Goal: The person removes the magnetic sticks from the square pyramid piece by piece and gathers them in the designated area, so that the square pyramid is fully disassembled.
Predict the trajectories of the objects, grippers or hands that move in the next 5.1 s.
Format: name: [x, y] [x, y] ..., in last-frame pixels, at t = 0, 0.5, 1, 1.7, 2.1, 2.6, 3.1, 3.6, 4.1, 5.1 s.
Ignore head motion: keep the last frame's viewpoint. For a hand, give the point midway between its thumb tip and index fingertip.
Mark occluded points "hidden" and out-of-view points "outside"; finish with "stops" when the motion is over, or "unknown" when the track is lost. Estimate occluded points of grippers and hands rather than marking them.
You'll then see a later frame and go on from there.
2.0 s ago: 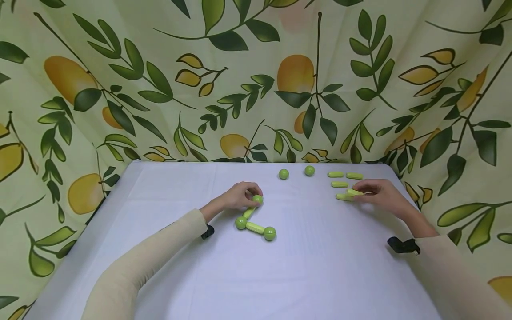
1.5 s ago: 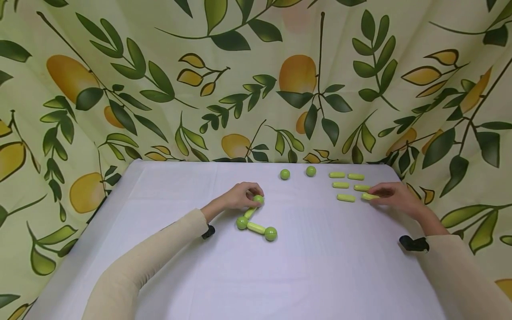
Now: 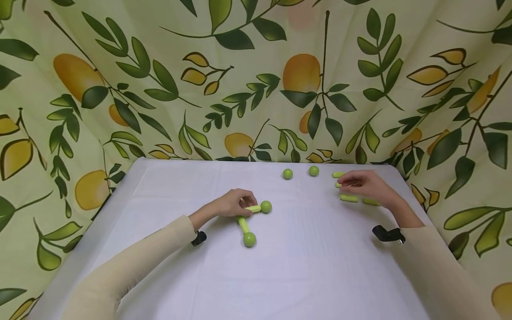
green magnetic ball: [266, 207] [271, 208] [272, 206] [273, 206] [288, 191] [295, 185] stops
light green magnetic stick: [253, 209] [258, 208] [259, 205] [260, 207] [256, 206] [256, 206] [257, 206] [257, 206] [263, 208] [270, 211]
green magnetic ball: [244, 216] [245, 209] [246, 203] [247, 204] [243, 203] [244, 203] [244, 203] [244, 203] [251, 205] [255, 208]
light green magnetic stick: [244, 225] [245, 222] [246, 220] [248, 221] [243, 219] [244, 220] [244, 220] [244, 220] [250, 221] [257, 223]
right hand: [344, 188] [308, 200] [279, 207] [273, 209] [289, 194] [296, 188] [295, 187] [302, 184] [307, 197] [284, 213]

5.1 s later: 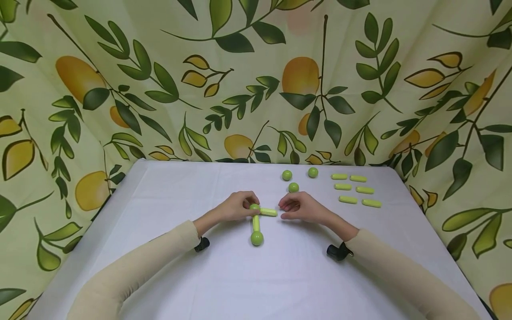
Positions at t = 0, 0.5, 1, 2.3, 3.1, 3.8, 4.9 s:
light green magnetic stick: [269, 212] [268, 212] [268, 212] [270, 209] [303, 210] [345, 211] [350, 214]
green magnetic ball: [257, 238] [254, 239] [249, 238] stops
right hand: [283, 214] [271, 216] [270, 215] [272, 212] [307, 213] [348, 215] [356, 216]

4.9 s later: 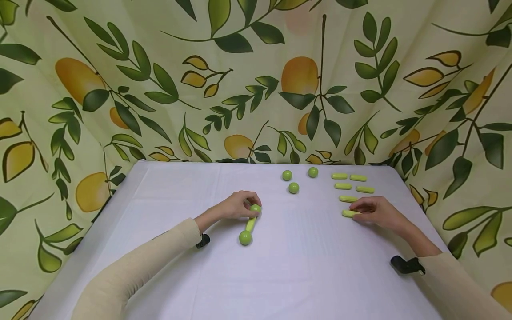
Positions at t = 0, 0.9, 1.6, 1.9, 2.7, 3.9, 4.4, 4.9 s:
green magnetic ball: [255, 210] [256, 211] [260, 211] [266, 213] [265, 213] [271, 214] stops
light green magnetic stick: [250, 225] [250, 225] [253, 225] [255, 224] [252, 214] [257, 215] stops
green magnetic ball: [246, 238] [246, 238] [246, 238] [243, 232] hidden [245, 213] [245, 213] hidden
left hand: [261, 213] [262, 213] [266, 213] [271, 215] [258, 218] [260, 219] stops
right hand: [356, 216] [333, 203] [302, 204] [295, 208] [289, 212] [271, 217] stops

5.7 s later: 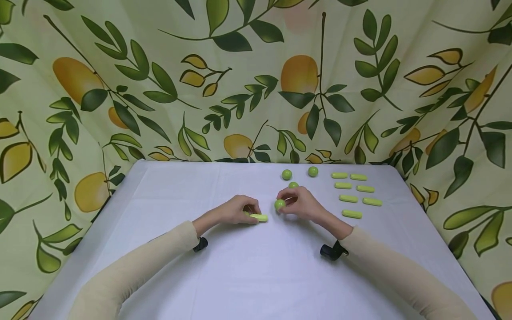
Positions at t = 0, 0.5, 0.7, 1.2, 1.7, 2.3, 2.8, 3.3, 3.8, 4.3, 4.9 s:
green magnetic ball: [280, 205] [306, 191] [311, 187] stops
left hand: [262, 220] [258, 219] [259, 219] [259, 218] [259, 219] [259, 218] [261, 217] [252, 215] [247, 215] stops
right hand: [281, 208] [309, 192] [314, 188] [314, 186] [313, 186] [316, 185] [323, 188] [315, 195] [292, 207] [268, 214] [259, 218]

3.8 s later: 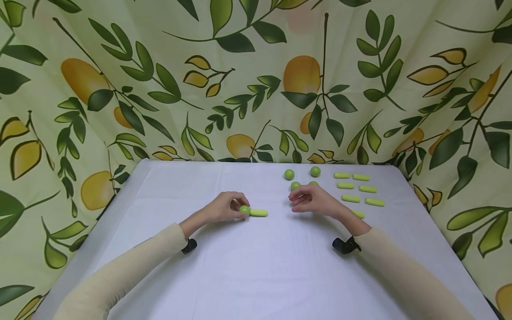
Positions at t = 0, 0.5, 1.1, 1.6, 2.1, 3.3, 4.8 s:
light green magnetic stick: [259, 212] [259, 212] [259, 212] [259, 213] [274, 210] [347, 205] [381, 218]
right hand: [294, 206] [271, 214] [261, 217] [261, 217] [277, 213] [351, 209] [387, 221]

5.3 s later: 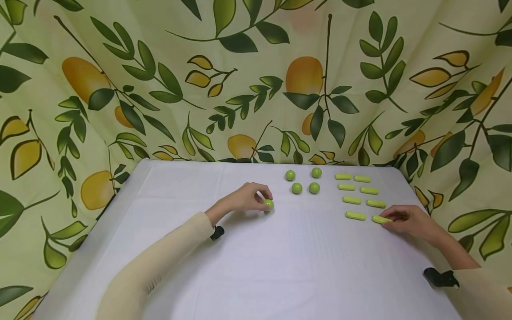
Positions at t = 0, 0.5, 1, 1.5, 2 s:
green magnetic ball: [268, 204] [292, 203] [300, 204] stops
left hand: [272, 207] [295, 204] [304, 205] [304, 206] [292, 203]

